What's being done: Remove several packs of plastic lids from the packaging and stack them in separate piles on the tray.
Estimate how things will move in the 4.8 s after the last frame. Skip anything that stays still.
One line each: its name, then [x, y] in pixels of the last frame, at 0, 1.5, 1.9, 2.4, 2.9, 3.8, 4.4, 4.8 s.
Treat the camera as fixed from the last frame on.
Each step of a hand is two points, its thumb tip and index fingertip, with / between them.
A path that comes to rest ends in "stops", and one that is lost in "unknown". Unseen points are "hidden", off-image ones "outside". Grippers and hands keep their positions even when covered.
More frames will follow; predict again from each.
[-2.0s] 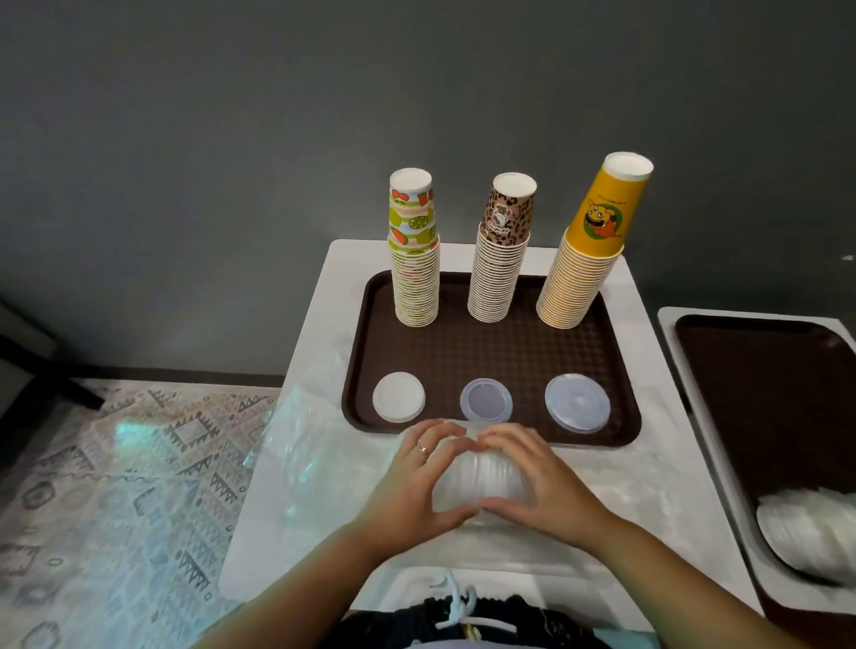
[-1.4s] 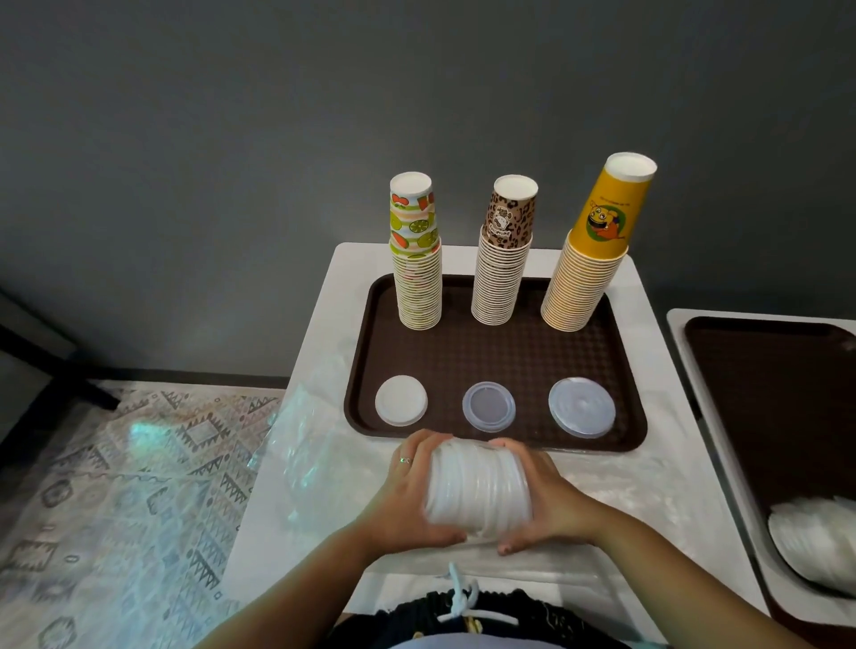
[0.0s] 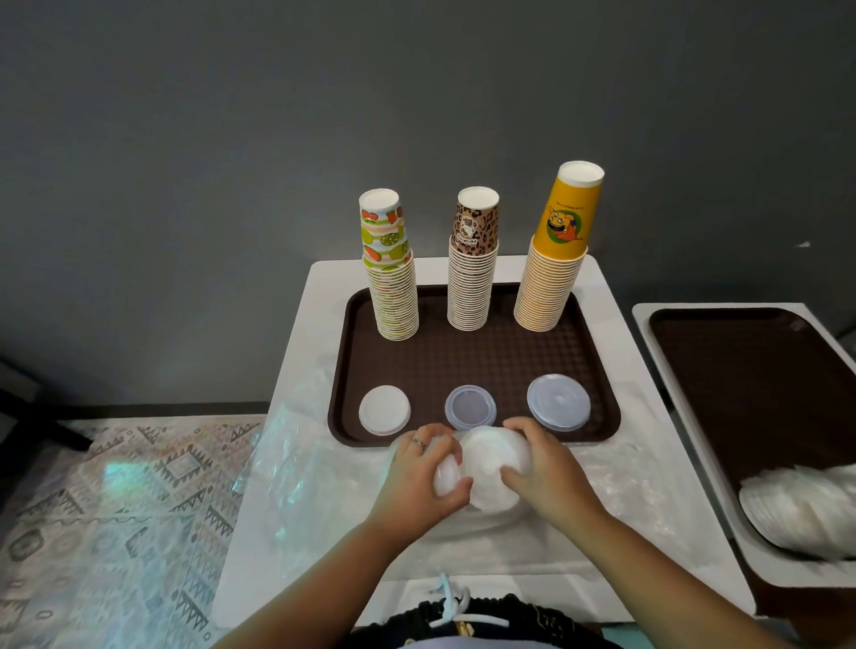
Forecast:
stack of translucent lids: hidden [540, 394] [560, 386] [558, 362] [571, 400] [550, 402] stops
stack of translucent lids: [492, 466] [569, 408] [590, 399] [640, 387] [664, 398] [555, 333] [556, 344] [547, 342]
left hand: [474, 482]/[459, 459] [577, 429]/[557, 350] [591, 417]/[574, 351] [574, 387]/[556, 331] [575, 427]/[573, 369] [546, 320]/[530, 320] [536, 332]/[528, 333] [529, 331]/[520, 333]
right hand: [499, 466]/[501, 421] [575, 380]/[536, 382] [606, 372]/[557, 373] [670, 363]/[613, 360] [693, 375]/[635, 373] [579, 325]/[571, 323] [574, 326]/[567, 319] [563, 329]/[561, 320]

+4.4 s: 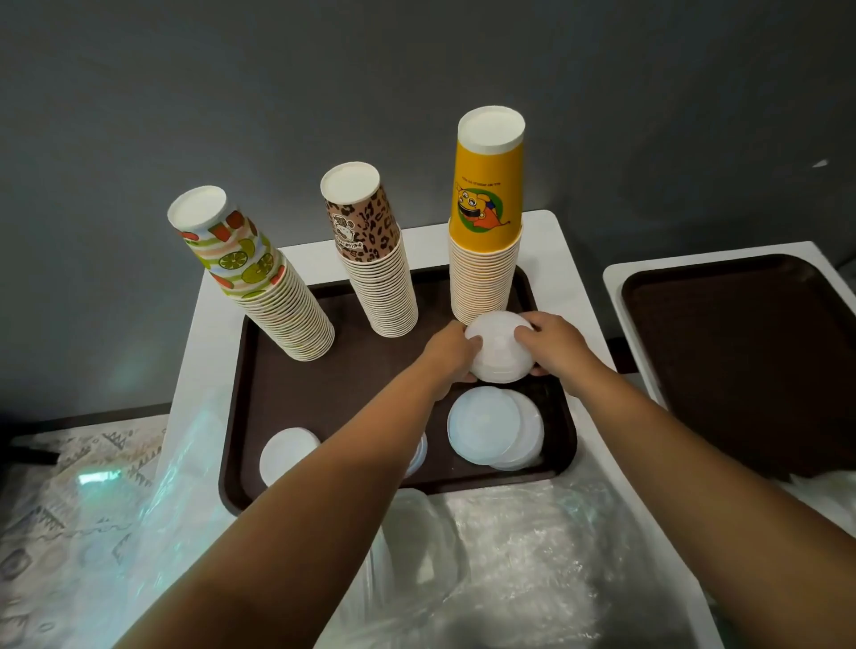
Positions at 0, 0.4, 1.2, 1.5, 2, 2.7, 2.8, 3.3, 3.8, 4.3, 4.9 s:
clear plastic lid bag: [408, 559] [408, 559] [408, 559] [408, 559] [408, 559] [366, 540] [371, 547] [368, 560] [386, 559] stops
stack of translucent lids: [492, 426] [492, 426] [496, 426] [507, 426] [498, 438] [501, 448] stops
stack of translucent lids: hidden hidden hidden hidden hidden hidden hidden [362, 551] [397, 522] [392, 490] [436, 437]
left hand: [474, 337]/[468, 333] [467, 333]/[460, 332] [479, 387]/[454, 389] [490, 388]/[472, 409] [463, 406]/[452, 385] [351, 540]/[329, 507] [359, 549]/[330, 511] [326, 550]/[313, 520] [344, 542]/[348, 499] [419, 561]/[392, 431] [435, 442]/[449, 408]
right hand: [519, 327]/[514, 313] [508, 329]/[508, 312] [516, 392]/[526, 380] [523, 403]/[525, 389] [500, 414]/[498, 379] [329, 588]/[350, 499] [331, 588]/[347, 497] [377, 556]/[359, 481] [408, 527]/[397, 456] [405, 474]/[398, 434] [449, 446]/[449, 403]

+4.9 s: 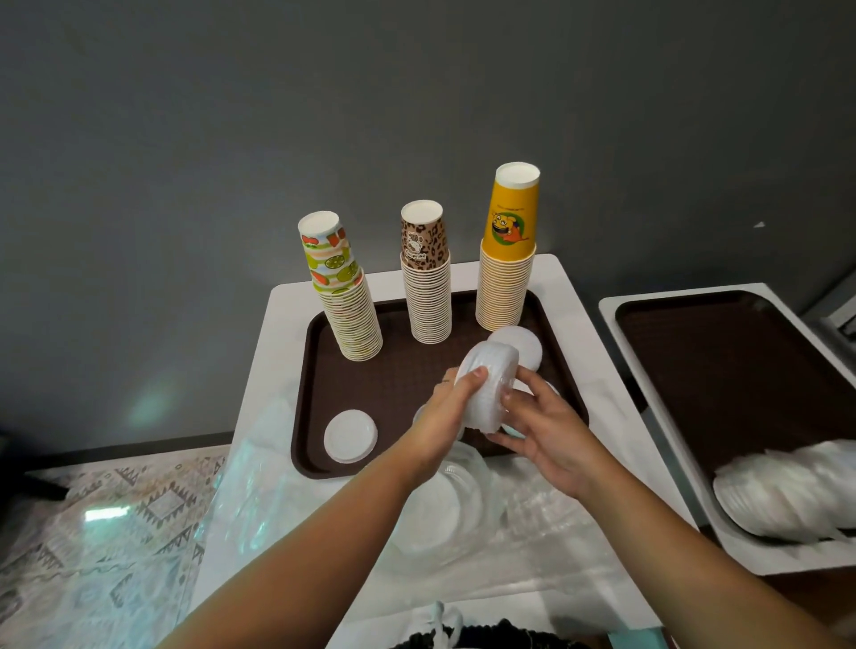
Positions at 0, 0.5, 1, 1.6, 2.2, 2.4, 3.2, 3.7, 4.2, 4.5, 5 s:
clear plastic lid bag: [441, 511] [441, 511] [441, 511] [441, 511] [441, 511] [441, 511] [441, 511] [429, 510] [425, 520] stops
stack of translucent lids: [487, 385] [535, 379] [544, 396] [553, 381] [518, 341] stops
stack of translucent lids: hidden hidden hidden hidden hidden hidden [437, 507] [437, 507] [422, 513] [418, 521] [414, 518]
left hand: [497, 364]/[495, 368] [518, 353]/[507, 341] [533, 383]/[516, 367] [538, 370]/[523, 352] [496, 338]/[493, 339] [494, 346]/[487, 347] [432, 400]/[440, 394] [427, 498]/[403, 451] [399, 509]/[381, 485] [374, 493]/[382, 501] [377, 497]/[386, 500]
right hand: [498, 389]/[495, 363] [546, 374]/[551, 362] [550, 389]/[557, 376] [560, 375]/[569, 354] [528, 330]/[534, 312] [525, 337]/[531, 320] [461, 430]/[453, 423] [427, 505]/[430, 452] [417, 513]/[429, 462] [416, 490]/[412, 477] [406, 507]/[403, 481]

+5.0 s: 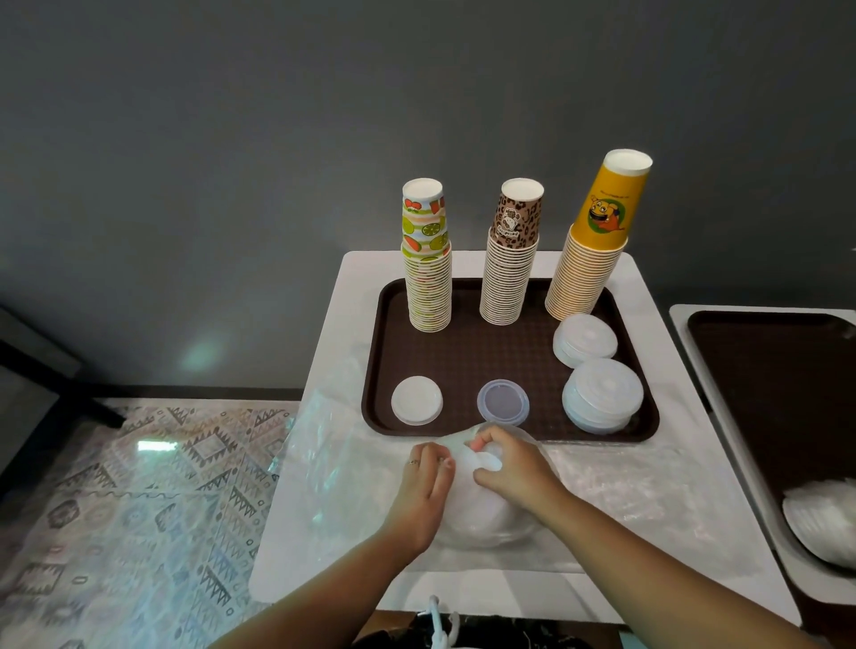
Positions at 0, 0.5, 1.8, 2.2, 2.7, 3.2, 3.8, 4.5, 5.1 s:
stack of translucent lids: hidden hidden [572, 373] [611, 349] [623, 335] [604, 324] [594, 331] [586, 332] [586, 332]
stack of translucent lids: [477, 484] [490, 463] [599, 367] [645, 350] [682, 348] [721, 343] [725, 353] [664, 345] [619, 367]
left hand: [446, 458]/[453, 462] [434, 448]/[447, 457] [601, 345]/[585, 307] [648, 384]/[637, 303] [656, 360]/[642, 296] [624, 344]/[612, 288] [630, 350]/[585, 293] [658, 335]/[641, 317] [604, 353]/[586, 346]
right hand: [473, 472]/[471, 448] [512, 446]/[492, 427] [608, 331]/[550, 338] [651, 325]/[603, 321] [690, 324]/[626, 318] [756, 330]/[677, 326] [761, 337]/[679, 338] [685, 318]/[635, 333] [618, 348]/[615, 348]

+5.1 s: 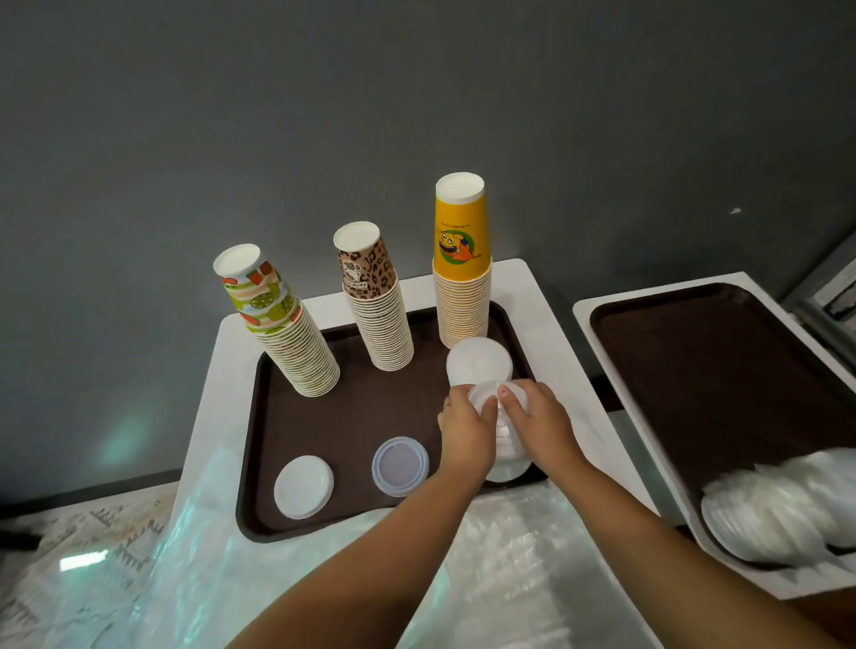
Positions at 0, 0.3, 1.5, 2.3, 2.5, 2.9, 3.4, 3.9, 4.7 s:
clear plastic lid bag: [381, 569] [381, 569] [381, 569] [358, 525] [344, 489] [334, 486] [375, 467] [416, 475] [415, 534]
left hand: [489, 396]/[474, 387] [492, 396]/[476, 380] [470, 414]/[458, 403] [430, 608]/[403, 535] [349, 536]/[372, 520] [290, 505]/[306, 494] [229, 520]/[233, 538] [371, 541]/[373, 476] [313, 608]/[333, 529]
right hand: [502, 387]/[505, 382] [507, 394]/[517, 377] [515, 403]/[523, 379] [390, 517]/[389, 498] [342, 473]/[340, 468] [318, 501]/[320, 499] [437, 448]/[423, 447] [398, 480]/[380, 488] [460, 533]/[444, 491]

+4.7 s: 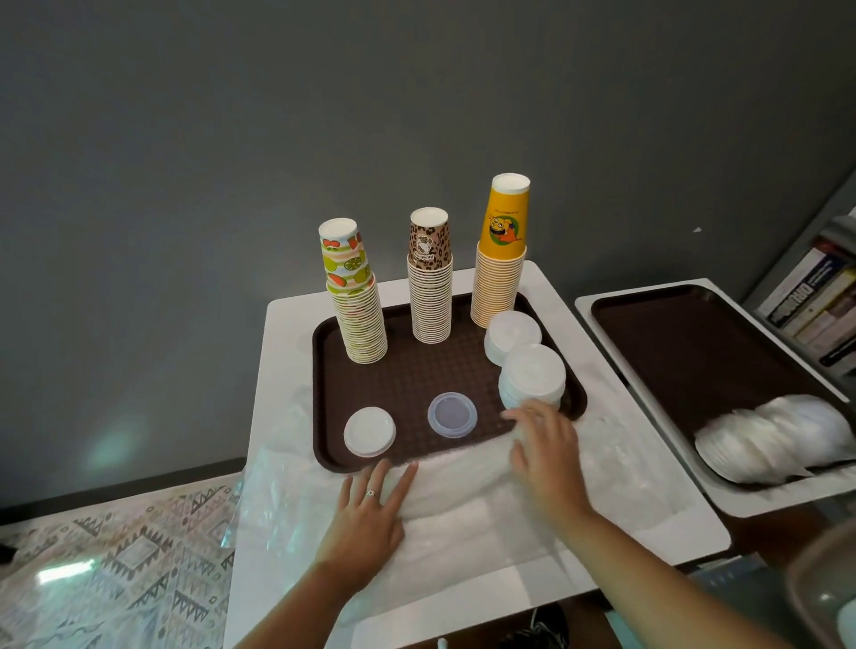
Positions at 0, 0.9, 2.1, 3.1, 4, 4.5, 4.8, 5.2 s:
clear plastic lid bag: [455, 484] [468, 500] [474, 511] stops
bagged pack of white lids: [742, 446] [742, 446] [728, 442] [718, 438] [567, 369] [474, 404] [453, 398] [444, 412]
left hand: [391, 524]/[407, 455] [400, 518]/[411, 489] [702, 392]/[691, 357] [777, 404]/[715, 405] [577, 312]/[592, 302] [463, 331]/[487, 323] [462, 333]/[467, 347] [434, 350]/[433, 343]
right hand: [522, 443]/[506, 414] [526, 492]/[535, 435] [726, 429]/[746, 412] [738, 421]/[757, 420] [601, 382]/[577, 339] [488, 416]/[472, 391] [478, 346]/[456, 340] [463, 371]/[441, 361]

